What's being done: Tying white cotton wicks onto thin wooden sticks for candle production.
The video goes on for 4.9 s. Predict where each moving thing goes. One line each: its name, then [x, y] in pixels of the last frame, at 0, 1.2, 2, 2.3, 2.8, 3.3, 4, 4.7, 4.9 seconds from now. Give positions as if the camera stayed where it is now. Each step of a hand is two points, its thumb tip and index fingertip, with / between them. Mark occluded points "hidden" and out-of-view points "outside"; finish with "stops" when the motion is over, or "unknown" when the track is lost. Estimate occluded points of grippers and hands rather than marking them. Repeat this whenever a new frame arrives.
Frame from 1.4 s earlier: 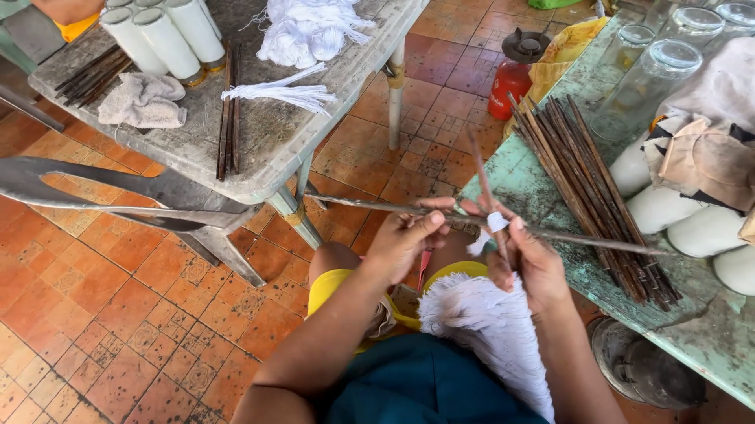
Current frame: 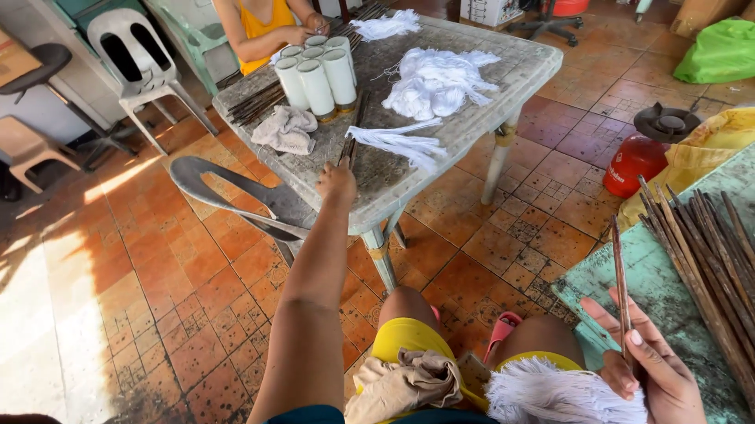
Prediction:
wooden holder stick loaded with white cotton wicks: [590, 389] outside outside outside outside stops
small bundle of white wicks: hidden hidden [592, 347] [578, 350] [599, 359] [574, 357] stops
left hand: [341, 177]/[344, 156] [604, 378]/[602, 378] [589, 344]/[591, 351] [554, 353]/[556, 365] [525, 314]/[524, 317] [578, 347]/[579, 344] [574, 334]/[578, 343] stops
right hand: [633, 334]/[613, 292] [646, 362]/[613, 350] [614, 396]/[603, 347] [621, 389]/[611, 330] [614, 363]/[604, 327] [608, 358]/[594, 339] [596, 361]/[595, 368] [593, 365]/[597, 373] [594, 363]/[599, 374]

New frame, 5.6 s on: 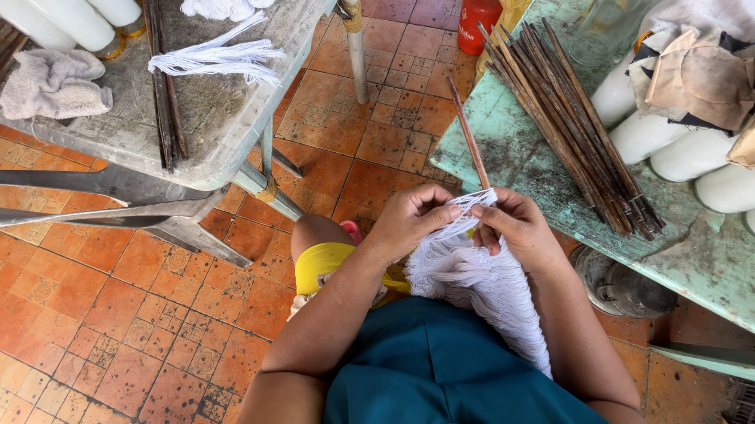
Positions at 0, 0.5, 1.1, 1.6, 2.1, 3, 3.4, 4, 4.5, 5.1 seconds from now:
small bundle of white wicks: [460, 212] [460, 212] [460, 211] [431, 163] [420, 183] [412, 181] [423, 185] [427, 188] [432, 188] [437, 189]
left hand: [459, 210]/[457, 210] [457, 197]/[461, 206] [460, 213]/[458, 214] [429, 157]/[429, 166] [352, 201]/[351, 221] [412, 180]/[420, 180] [419, 177]/[425, 182] [421, 182]/[427, 188] [427, 190]/[431, 190] [448, 200]/[451, 200]
right hand: [471, 211]/[477, 217] [472, 210]/[475, 217] [471, 210]/[476, 219] [459, 219]/[457, 214] [479, 212]/[476, 210] [461, 221]/[456, 217] [459, 221]/[454, 215] [463, 220]/[457, 216] [464, 219]/[459, 216] [479, 211]/[470, 187]

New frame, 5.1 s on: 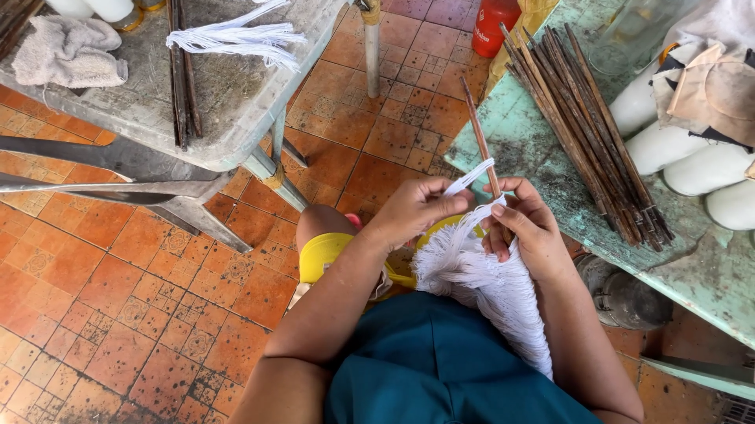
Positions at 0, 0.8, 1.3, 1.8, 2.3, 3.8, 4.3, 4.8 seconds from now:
small bundle of white wicks: [457, 186] [457, 184] [457, 183] [465, 190] [453, 165] [460, 176] [460, 183] [467, 191]
left hand: [467, 198]/[469, 199] [466, 204]/[467, 199] [464, 200]/[464, 191] [476, 210]/[474, 208] [454, 173]/[454, 178] [469, 188]/[458, 195] [460, 203]/[459, 200] [471, 211]/[471, 205]
right hand: [497, 211]/[488, 187] [485, 214]/[484, 219] [485, 214]/[485, 219] [487, 214]/[487, 216] [484, 221]/[481, 220] [481, 220]/[485, 217] [483, 221]/[484, 216] [482, 212]/[479, 206]

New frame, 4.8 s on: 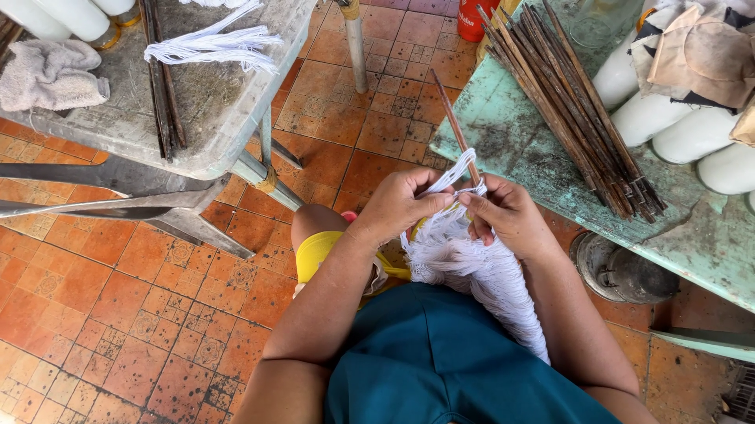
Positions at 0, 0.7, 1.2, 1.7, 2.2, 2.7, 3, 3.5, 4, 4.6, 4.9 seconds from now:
small bundle of white wicks: [446, 179] [428, 152] [439, 172] [441, 163] [437, 168] [427, 145] [442, 177] [442, 171] [424, 144] [441, 169] [437, 154]
left hand: [451, 199]/[451, 193] [429, 157]/[428, 158] [458, 207]/[451, 202] [445, 180]/[444, 190] [448, 189]/[446, 190] [426, 151]/[427, 161] [462, 208]/[461, 194] [452, 191]/[449, 193] [429, 143]/[431, 160] [454, 194]/[450, 192] [447, 158]/[445, 164]
right hand: [464, 199]/[461, 194] [449, 215]/[451, 209] [461, 202]/[459, 202] [476, 188]/[460, 192] [466, 201]/[460, 195] [460, 203]/[459, 206] [467, 193]/[461, 197] [465, 197]/[465, 198] [454, 206]/[458, 209] [460, 204]/[464, 200] [454, 205]/[454, 201]

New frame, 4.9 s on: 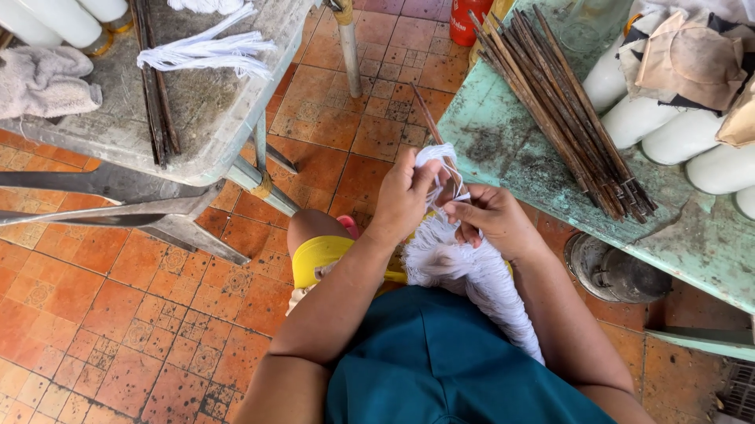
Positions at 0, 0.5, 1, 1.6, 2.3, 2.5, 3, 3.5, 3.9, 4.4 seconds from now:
small bundle of white wicks: [431, 157] [436, 170] [434, 173] [436, 175] [437, 176] [441, 174] [429, 153] [434, 171] [438, 177] [433, 165]
left hand: [441, 160]/[438, 167] [450, 188]/[441, 203] [446, 194]/[442, 193] [450, 213]/[446, 192] [449, 200]/[447, 195] [446, 196]/[448, 189] [427, 161]/[430, 162] [440, 190]/[437, 190] [447, 200]/[437, 208] [452, 174]/[436, 173]
right hand: [448, 207]/[448, 203] [469, 188]/[463, 195] [457, 202]/[460, 203] [464, 206]/[454, 196] [460, 207]/[460, 202] [455, 210]/[456, 205] [454, 214]/[457, 209] [455, 211]/[458, 204] [459, 199]/[463, 202] [448, 212]/[451, 206]

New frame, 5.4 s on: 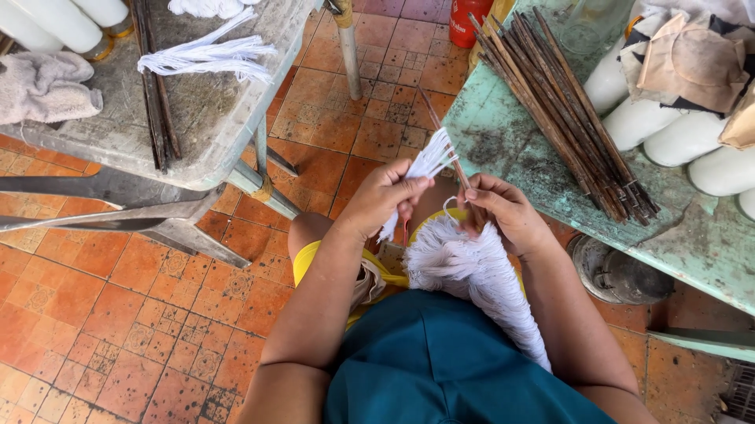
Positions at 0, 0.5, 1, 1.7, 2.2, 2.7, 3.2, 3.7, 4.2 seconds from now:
wooden holder stick loaded with white cotton wicks: [481, 266] [486, 257] [489, 249] [490, 248] [506, 233] [500, 229] [485, 245] [489, 257] [483, 259]
small bundle of white wicks: [425, 165] [438, 178] [420, 169] [396, 172] [479, 150] [472, 148] [454, 166] [466, 161] [456, 164]
light brown thin wooden stick: hidden hidden hidden hidden hidden [513, 84] [446, 56] [276, 70] [307, 54]
left hand: [426, 179]/[419, 189] [441, 198]/[438, 207] [399, 181]/[398, 186] [354, 157]/[367, 176] [561, 98]/[533, 131] [524, 104]/[516, 113] [465, 86]/[459, 79] [314, 77]/[296, 65] [352, 73]/[336, 61]
right hand: [465, 189]/[457, 194] [476, 161]/[458, 184] [482, 175]/[460, 157] [507, 152]/[439, 157] [541, 149]/[472, 127] [495, 168]/[470, 134] [478, 185]/[448, 143] [498, 171]/[456, 141] [492, 167]/[444, 147]

